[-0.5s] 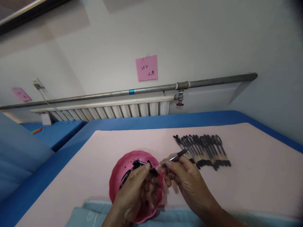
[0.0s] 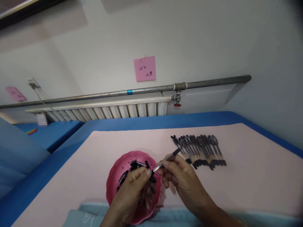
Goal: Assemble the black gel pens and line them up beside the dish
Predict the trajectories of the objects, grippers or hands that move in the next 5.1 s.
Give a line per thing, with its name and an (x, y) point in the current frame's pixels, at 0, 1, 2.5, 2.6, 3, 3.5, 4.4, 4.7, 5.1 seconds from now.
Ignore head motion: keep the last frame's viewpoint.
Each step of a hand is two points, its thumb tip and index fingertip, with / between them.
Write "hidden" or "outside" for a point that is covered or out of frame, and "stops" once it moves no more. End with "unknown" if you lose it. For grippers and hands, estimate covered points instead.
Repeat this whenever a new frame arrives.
black gel pen: (165, 161) (167, 160) (167, 165) (167, 165) (167, 164) (157, 165) (155, 171) (155, 172) (155, 176)
left hand: (151, 168)/(152, 179) (127, 156)/(129, 165) (137, 171)/(141, 172) unknown
right hand: (162, 159)/(165, 163) (164, 158)/(163, 158) (165, 161)/(160, 158) (165, 161)/(160, 159) (166, 161)/(160, 159) (160, 171)/(149, 163) (160, 175)/(153, 172) (160, 175)/(154, 176) (158, 178)/(152, 178)

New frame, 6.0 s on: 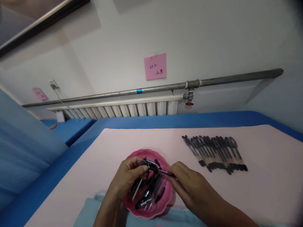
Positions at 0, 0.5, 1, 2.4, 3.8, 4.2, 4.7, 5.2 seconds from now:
black gel pen: (167, 174) (167, 173) (166, 173) (172, 162) (171, 165) stops
left hand: (148, 166)/(146, 168) (148, 165)/(145, 167) (148, 164)/(144, 168) (109, 149)/(114, 149) (112, 149)/(114, 150) (128, 152)/(127, 153) unknown
right hand: (170, 176)/(166, 179) (170, 175)/(165, 175) (169, 175)/(166, 178) (172, 162)/(172, 165) (169, 166)/(174, 171) stops

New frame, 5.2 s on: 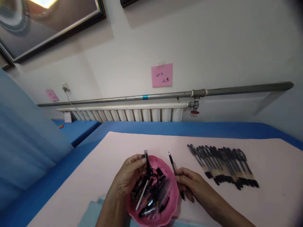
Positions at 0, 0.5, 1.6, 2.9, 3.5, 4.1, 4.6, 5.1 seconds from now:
black gel pen: (177, 175) (181, 168) (173, 174) (177, 170) (197, 162) (195, 160) (197, 158) (194, 162)
clear pen cap with black clip: (147, 160) (145, 161) (156, 179) (163, 159) (190, 153) (190, 152) (192, 152) (187, 151)
left hand: (148, 159)/(147, 160) (145, 161)/(145, 160) (158, 175)/(156, 177) (157, 168)/(157, 170) (160, 171)/(159, 175) (159, 170)/(160, 175) (158, 168)/(157, 171) (133, 151)/(134, 152)
right hand: (174, 175)/(178, 180) (179, 169)/(177, 168) (185, 173)/(174, 171) (183, 172)/(179, 172) (201, 169)/(195, 170) (200, 163)/(196, 165) (193, 162)/(192, 166) (187, 171)/(187, 176)

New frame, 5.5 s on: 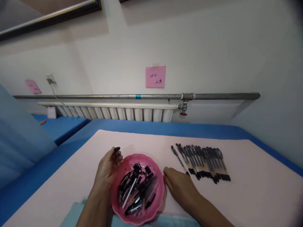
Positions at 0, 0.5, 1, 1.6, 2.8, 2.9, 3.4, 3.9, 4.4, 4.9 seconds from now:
left hand: (115, 149)/(117, 149) (107, 145)/(110, 149) (105, 143)/(108, 150) (110, 143)/(112, 151) (128, 150)/(128, 159) (129, 151)/(127, 161) (130, 154)/(129, 163) (131, 157)/(129, 164) (131, 158)/(130, 166) (144, 180)/(141, 181)

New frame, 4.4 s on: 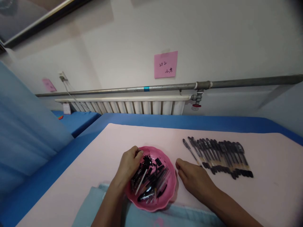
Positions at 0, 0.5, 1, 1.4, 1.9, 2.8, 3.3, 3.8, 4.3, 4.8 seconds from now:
black ink refill: hidden hidden hidden hidden hidden (158, 157) (167, 157) (149, 148) (146, 147) (148, 148)
clear pen barrel: hidden hidden hidden hidden hidden hidden (171, 170) (174, 180) (175, 185) (172, 185)
left hand: (142, 150)/(141, 157) (156, 171)/(152, 172) (161, 185)/(159, 183) (161, 187)/(158, 181) (160, 185)/(159, 182) (159, 167)/(158, 169) (169, 168)/(168, 170) (152, 149)/(148, 146) stops
right hand: (182, 169)/(180, 172) (182, 169)/(180, 172) (183, 170)/(180, 172) (183, 170)/(179, 172) (183, 170)/(180, 172) (182, 166)/(180, 169) (172, 163)/(170, 166) (169, 170)/(167, 171) (166, 174)/(163, 177) (166, 177)/(163, 179)

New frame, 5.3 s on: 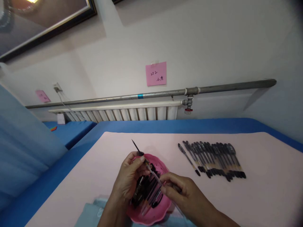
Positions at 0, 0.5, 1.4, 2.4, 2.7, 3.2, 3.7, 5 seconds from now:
black ink refill: (143, 157) (144, 158) (170, 176) (177, 165) (179, 168) (179, 169) (178, 170) (165, 183)
clear pen barrel: (169, 194) (167, 191) (174, 184) (177, 170) (180, 172) (181, 173) (180, 175) (170, 190)
left hand: (145, 156)/(142, 154) (146, 156)/(143, 156) (150, 167)/(148, 166) (120, 150)/(122, 148) (130, 153)/(130, 154) (152, 169)/(157, 169) (156, 173)/(159, 177) (149, 158)/(147, 159)
right hand: (163, 187)/(160, 190) (163, 186)/(159, 188) (166, 173)/(162, 172) (175, 163)/(173, 158) (176, 163)/(174, 160) (176, 164)/(174, 163) (175, 165)/(173, 165) (162, 185)/(159, 186)

